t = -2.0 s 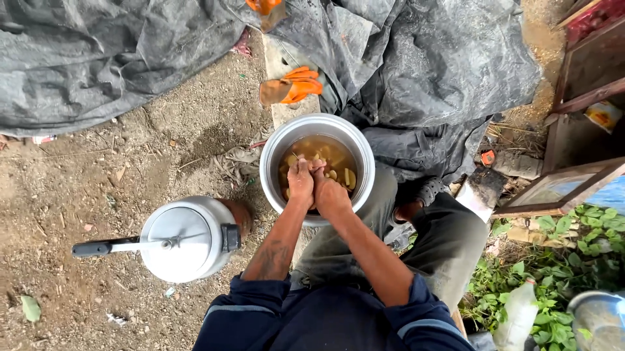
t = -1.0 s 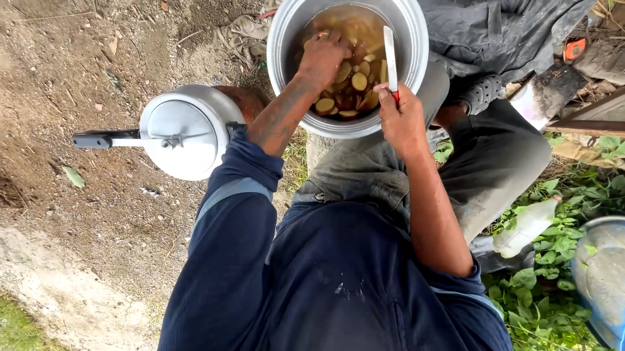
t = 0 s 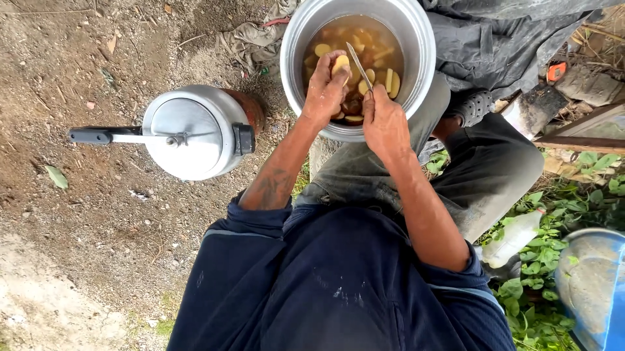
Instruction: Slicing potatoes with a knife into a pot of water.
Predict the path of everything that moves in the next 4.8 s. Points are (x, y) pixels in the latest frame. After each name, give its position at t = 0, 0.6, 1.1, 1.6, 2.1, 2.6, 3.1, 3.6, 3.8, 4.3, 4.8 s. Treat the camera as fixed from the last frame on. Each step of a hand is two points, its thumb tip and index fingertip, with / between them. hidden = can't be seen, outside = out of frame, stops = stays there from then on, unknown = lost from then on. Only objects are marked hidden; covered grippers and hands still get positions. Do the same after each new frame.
red-handled knife: (362, 72) (357, 75) (360, 67) (357, 81) (356, 71) (352, 84) (359, 72) (346, 92) (348, 92) (356, 70) (365, 61)
peeled potato: (341, 68) (346, 75) (348, 77) (348, 78) (343, 88) (344, 81) (340, 87) (340, 86) (341, 87) hidden hidden
left hand: (344, 65)/(346, 55) (349, 58)/(358, 66) (342, 54)/(350, 52) (348, 53)/(353, 54) (338, 58)/(346, 60) (337, 55)/(348, 62) (328, 55)/(343, 64) (331, 57)/(342, 56) (329, 58)/(341, 68) (335, 61)/(334, 51) (347, 78)/(359, 71)
right hand: (367, 94)/(373, 98) (362, 93)/(369, 98) (369, 92)/(374, 94) (362, 98)/(367, 101) (367, 96)/(370, 93) (357, 101)/(363, 103) (366, 96)/(371, 95) (354, 107)/(359, 105) (354, 109)/(358, 99) (350, 93)/(354, 95) (352, 86)/(354, 94)

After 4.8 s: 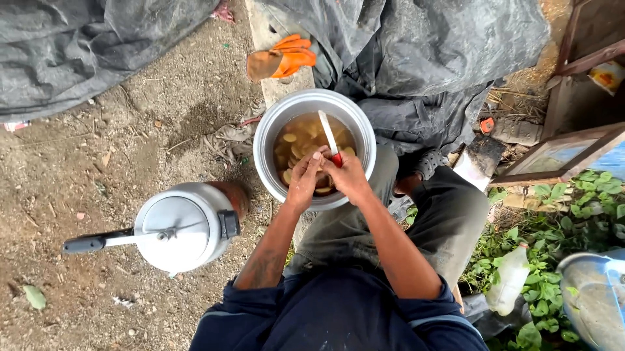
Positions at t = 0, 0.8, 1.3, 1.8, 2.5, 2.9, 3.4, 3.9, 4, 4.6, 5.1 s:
red-handled knife: (330, 139) (316, 152) (315, 151) (320, 155) (316, 153) (317, 155) (318, 157) (315, 158) (315, 157) (315, 150) (316, 160)
left hand: (317, 153)/(327, 147) (294, 135)/(313, 134) (294, 137)/(312, 136) (306, 135)/(319, 137) (297, 133)/(313, 133) (300, 134)/(313, 132) (299, 135)/(313, 134) (297, 137)/(308, 135) (296, 137)/(307, 136) (295, 132)/(317, 133) (295, 137)/(308, 134)
right hand: (323, 159)/(324, 165) (324, 169)/(329, 169) (322, 171)/(327, 168) (325, 175)/(329, 164) (325, 168)/(330, 170) (322, 171)/(328, 172) (323, 172)/(327, 171) (324, 173)/(326, 167) (324, 172)/(325, 163) (324, 169)/(330, 171) (323, 177)/(326, 168)

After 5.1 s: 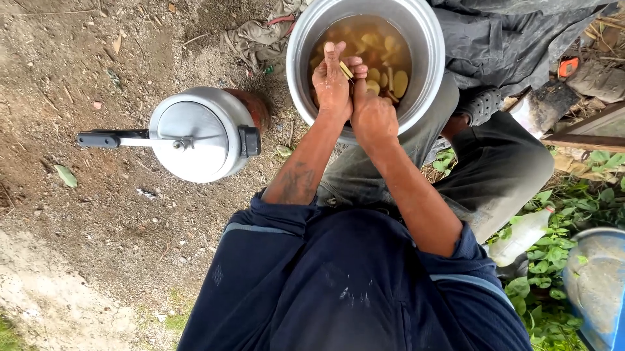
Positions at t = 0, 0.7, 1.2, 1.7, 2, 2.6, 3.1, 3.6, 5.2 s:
red-handled knife: (351, 80) (347, 69) (348, 84) (355, 62) (349, 69) (349, 69) (345, 76) (380, 44) hidden
left hand: (328, 46)/(345, 44) (317, 43)/(350, 43) (319, 46)/(348, 44) (337, 57)/(344, 45) (320, 45)/(353, 38) (314, 35)/(366, 32) (347, 41)/(357, 34) (350, 58)/(354, 48) outside
right hand: (357, 103)/(362, 91) (358, 94)/(366, 94) (354, 100)/(361, 80) (358, 81)/(356, 93) (360, 94)/(365, 94) (356, 95)/(363, 98) (362, 101)/(364, 91) (385, 75)/(390, 76) unknown

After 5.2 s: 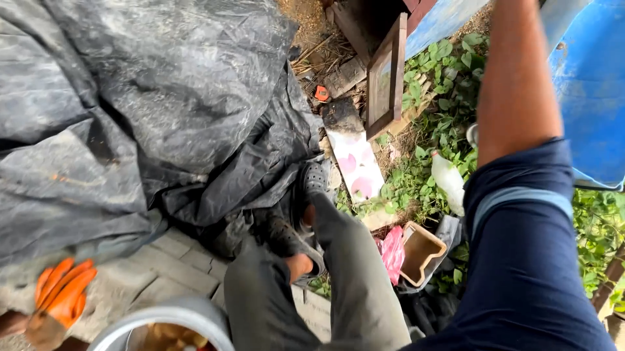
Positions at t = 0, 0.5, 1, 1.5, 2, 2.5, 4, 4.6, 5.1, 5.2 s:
red-handled knife: hidden hidden (218, 344) (218, 344) (218, 344) (218, 344) (190, 345) outside outside outside
white plastic jug: hidden hidden (304, 98) outside outside hidden hidden hidden hidden hidden

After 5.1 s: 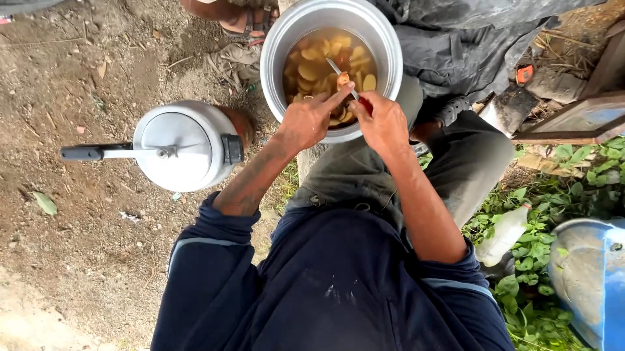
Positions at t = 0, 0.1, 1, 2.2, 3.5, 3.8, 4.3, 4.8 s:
red-handled knife: (348, 86) (349, 85) (341, 82) (357, 78) (338, 95) (336, 93) (338, 94) (328, 94)
left hand: (326, 114)/(349, 81) (325, 113)/(349, 81) (344, 71)/(357, 68) (319, 107)/(320, 102) (328, 75)/(335, 79) (323, 80)/(331, 79) (310, 71)/(331, 74) (314, 78)/(324, 76)
right hand: (352, 105)/(360, 97) (355, 105)/(361, 97) (353, 116)/(355, 87) (366, 102)/(364, 74) (347, 116)/(352, 113) (349, 116)/(349, 109) (342, 110)/(349, 113) (337, 112)/(343, 112)

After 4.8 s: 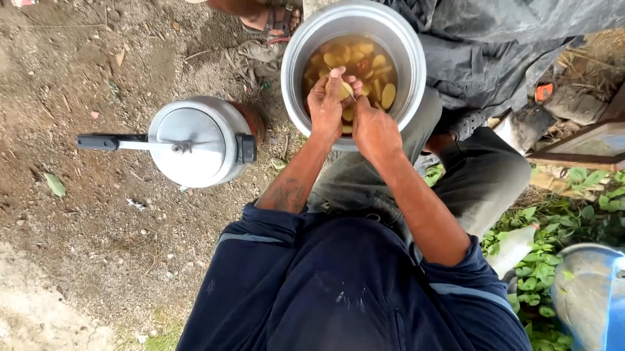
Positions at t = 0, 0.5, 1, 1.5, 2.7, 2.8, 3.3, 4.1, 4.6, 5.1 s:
red-handled knife: (350, 92) (343, 89) (335, 85) (332, 84) (331, 85) (332, 87) (335, 88) (336, 78) (337, 95) (328, 91)
peeled potato: (343, 91) (334, 94) (334, 92) (329, 90) (327, 87) (328, 88) (332, 87) (327, 84) (330, 85) (326, 87)
left hand: (337, 75)/(347, 73) (325, 81)/(338, 81) (316, 71)/(334, 76) (326, 84)/(331, 76) (322, 80)/(329, 69) (322, 79)/(329, 71) (321, 71)/(336, 73) (317, 70)/(327, 64) (319, 69)/(333, 67) (313, 68)/(327, 76)
right hand: (357, 111)/(363, 112) (354, 114)/(356, 106) (351, 110)/(355, 94) (344, 108)/(347, 101) (341, 107)/(347, 101) (341, 107)/(348, 104) (344, 110)/(349, 103) (346, 99)/(351, 102) (342, 111)/(348, 110) (343, 109)/(343, 100)

